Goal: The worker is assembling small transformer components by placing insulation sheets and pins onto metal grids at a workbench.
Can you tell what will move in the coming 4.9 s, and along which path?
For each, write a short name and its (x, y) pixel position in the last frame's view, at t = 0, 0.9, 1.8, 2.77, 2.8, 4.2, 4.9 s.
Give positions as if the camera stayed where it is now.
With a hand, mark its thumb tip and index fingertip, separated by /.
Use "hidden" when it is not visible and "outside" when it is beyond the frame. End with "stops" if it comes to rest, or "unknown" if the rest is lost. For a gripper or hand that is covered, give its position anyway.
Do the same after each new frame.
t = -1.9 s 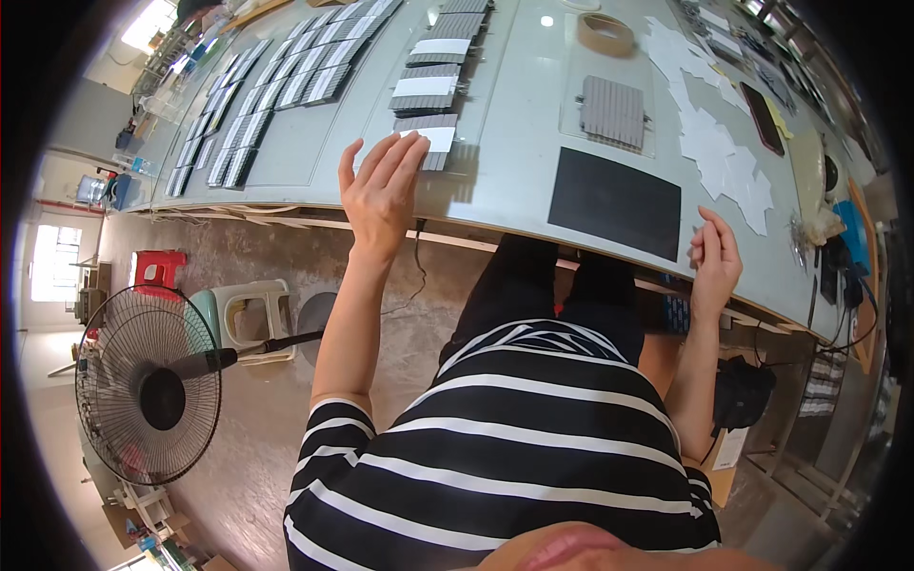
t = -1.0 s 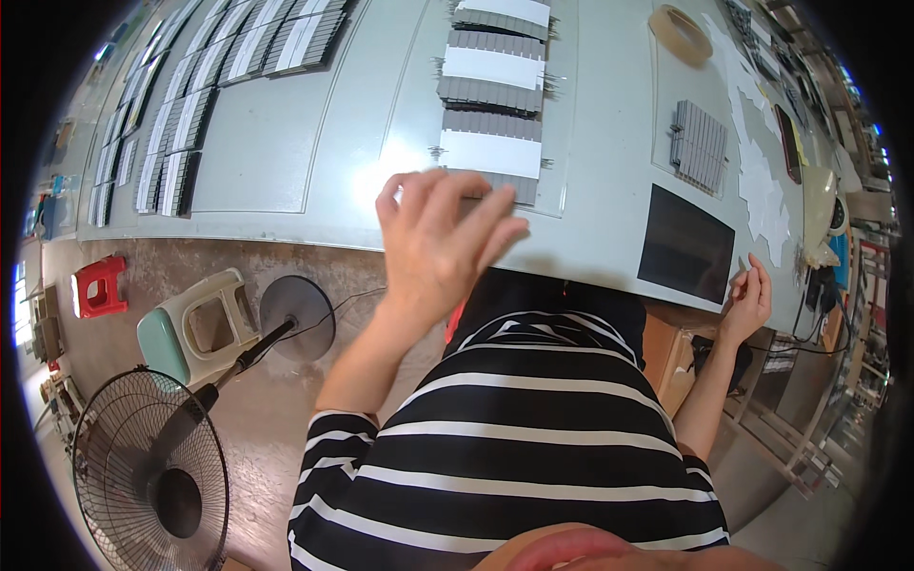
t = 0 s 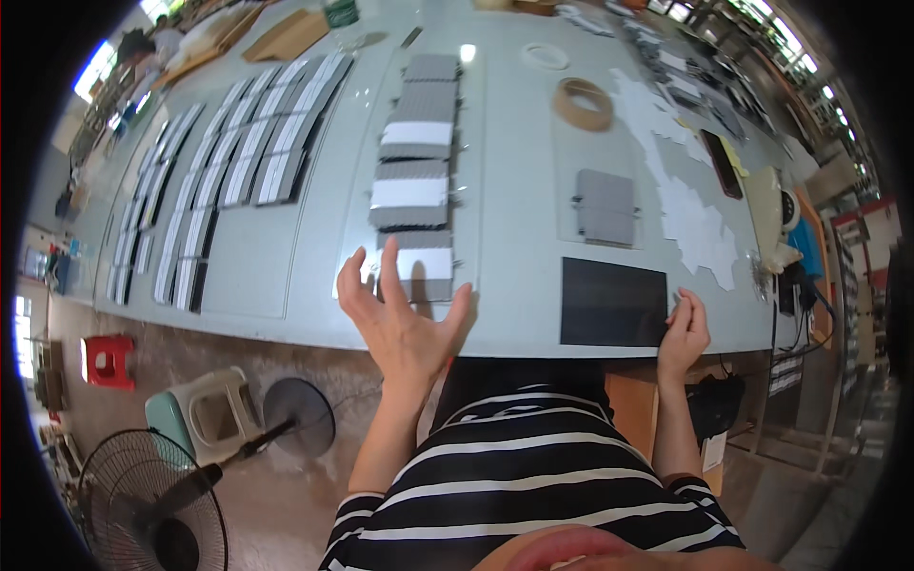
grey slatted panel with wire: (606, 206) (606, 206) (603, 209) (610, 293) stops
white paper card: hidden hidden hidden hidden hidden (732, 253) (614, 370)
left hand: (458, 291)/(392, 240) (533, 220)/(546, 207) (548, 221)/(556, 210) (580, 359)/(583, 317) (580, 361)/(582, 318) (531, 313)/(549, 289) (611, 369)/(603, 378)
right hand: (686, 297)/(679, 287) (643, 225)/(638, 213) (637, 226)/(640, 222) (624, 349)/(628, 314) (622, 349)/(627, 314) (726, 263)/(728, 259) (615, 393)/(614, 358)

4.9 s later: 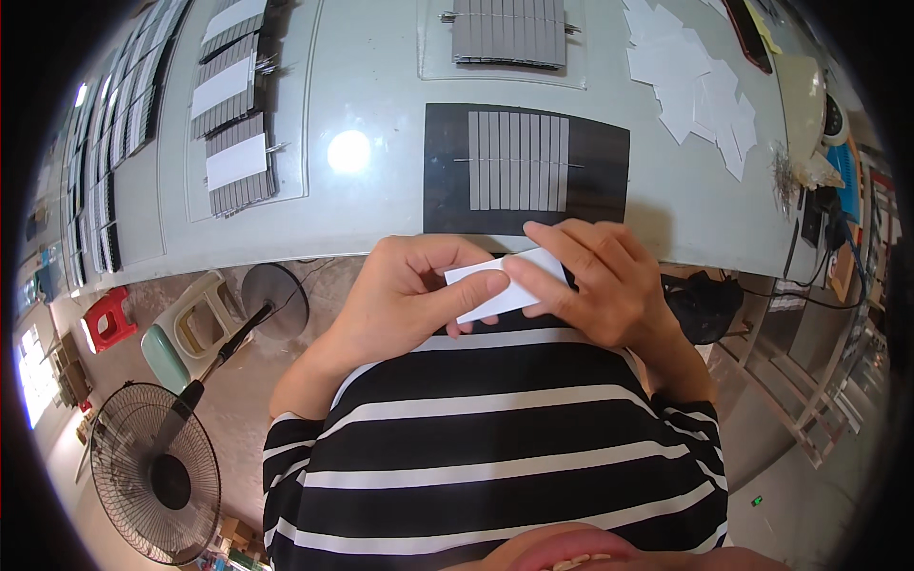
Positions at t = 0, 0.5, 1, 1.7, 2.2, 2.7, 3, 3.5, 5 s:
white paper card: (504, 284) (555, 194) (525, 168) (523, 166) (522, 166) (518, 159) stops
left hand: (505, 280)/(504, 286) (471, 221)/(463, 213) (456, 211)/(460, 187) (468, 217)/(471, 194) (469, 218)/(473, 192) (463, 220)/(471, 189) (398, 185)/(404, 171) (341, 170)/(352, 170) (340, 158)/(345, 161)
right hand: (526, 305)/(519, 260) (574, 230)/(596, 173) (555, 202)/(564, 149) unknown

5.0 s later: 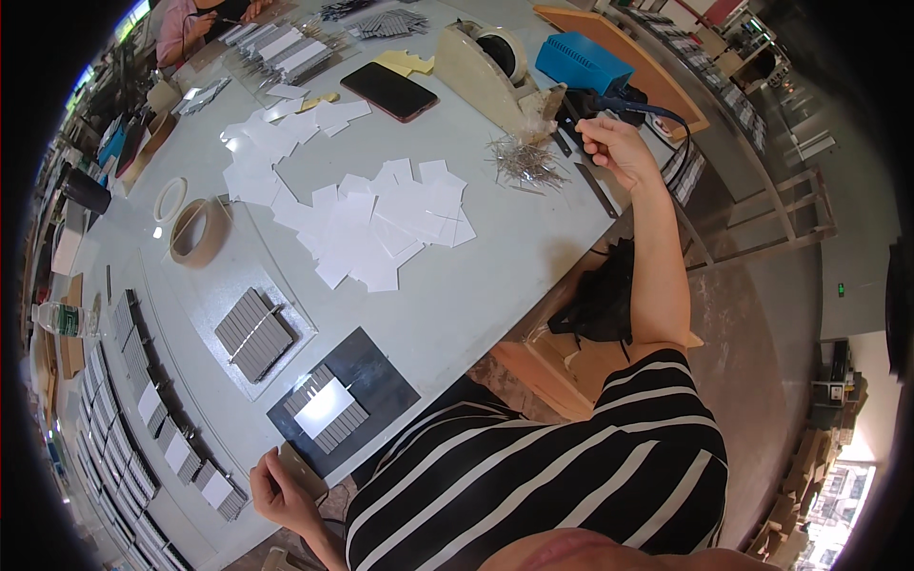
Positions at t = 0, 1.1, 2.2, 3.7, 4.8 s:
strip of clear tape: hidden (567, 129) (367, 472) (340, 436) (333, 420)
left hand: (267, 454)/(273, 452) (269, 453)/(274, 452) (378, 489)/(369, 473) (349, 459)/(341, 450) (342, 439)/(320, 441)
right hand: (578, 121)/(576, 130) (573, 126)/(573, 133) (423, 447)/(400, 451) (397, 410)/(383, 408) (392, 396)/(379, 357)

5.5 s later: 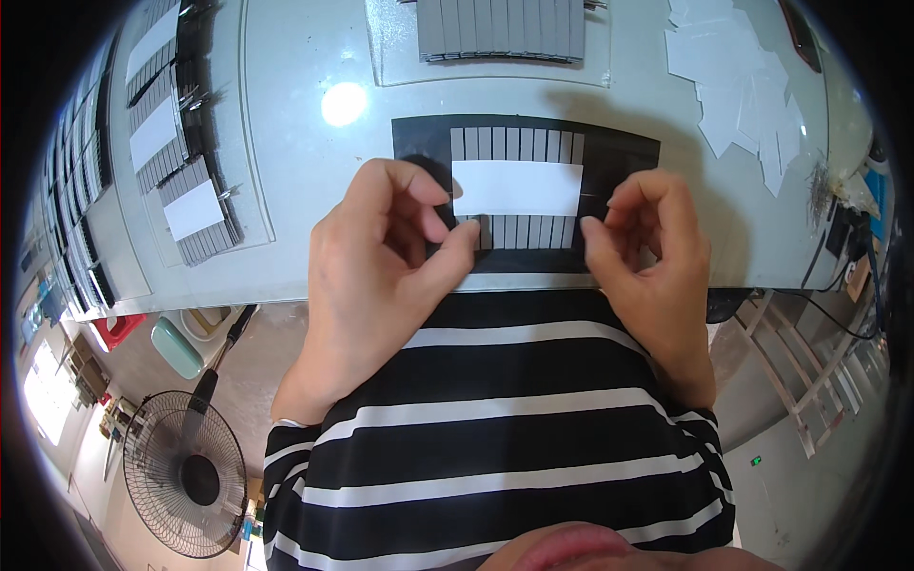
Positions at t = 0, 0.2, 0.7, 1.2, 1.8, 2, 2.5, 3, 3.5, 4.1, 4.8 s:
left hand: (466, 229)/(431, 206) (438, 255)/(409, 248) (492, 278)/(504, 214) (462, 260)/(475, 210) (442, 242)/(459, 201) (441, 241)/(457, 203) (350, 197)/(345, 193) (349, 203)/(341, 203) (369, 164)/(363, 159) stops
right hand: (587, 225)/(615, 204) (592, 240)/(588, 211) (565, 258)/(565, 208) (515, 280)/(501, 215) (561, 277)/(576, 195) (646, 275)/(639, 199) (755, 237)/(728, 227) (749, 254)/(695, 266) (725, 191)/(685, 206) (722, 188)/(685, 201) (724, 197)/(684, 205)

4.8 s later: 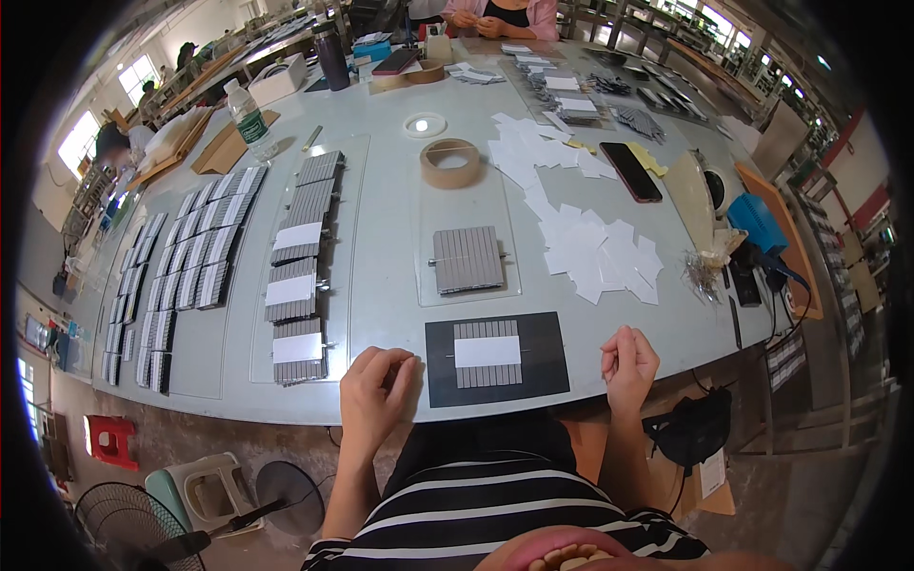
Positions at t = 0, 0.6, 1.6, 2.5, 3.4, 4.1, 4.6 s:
grey slatted panel with wire: (487, 353) (487, 353) (487, 353) (487, 353) (488, 401) (304, 348) (294, 339)
white paper card: (487, 351) (487, 351) (487, 351) (487, 351) (491, 407) (301, 348) (294, 336)
left hand: (411, 361)/(407, 358) (413, 361)/(410, 358) (412, 361)/(408, 359) (408, 367)/(405, 363) (487, 428)/(506, 401) (302, 361)/(313, 336) (294, 382)/(310, 342)
right hand: (623, 328)/(605, 352) (625, 323)/(606, 347) (622, 327)/(604, 350) (603, 322)/(587, 312) (641, 306)/(631, 326) (645, 308)/(632, 324) (620, 318)/(611, 335)

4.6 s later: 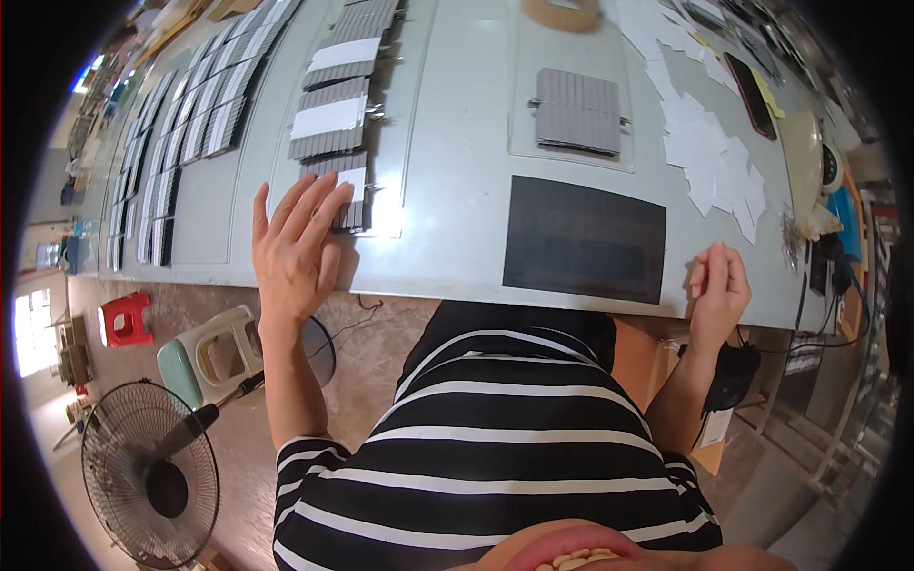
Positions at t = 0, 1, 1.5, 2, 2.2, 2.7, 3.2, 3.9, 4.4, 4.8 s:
left hand: (320, 236)/(347, 186) (500, 145)/(506, 129) (516, 120)/(516, 110) (515, 125)/(517, 115) (516, 122)/(517, 114) (518, 117)/(511, 115) (516, 120)/(518, 112) (517, 120)/(517, 112) (515, 125)/(512, 119) (508, 132)/(507, 124)
right hand: (715, 243)/(699, 256) (577, 189)/(578, 128) unknown

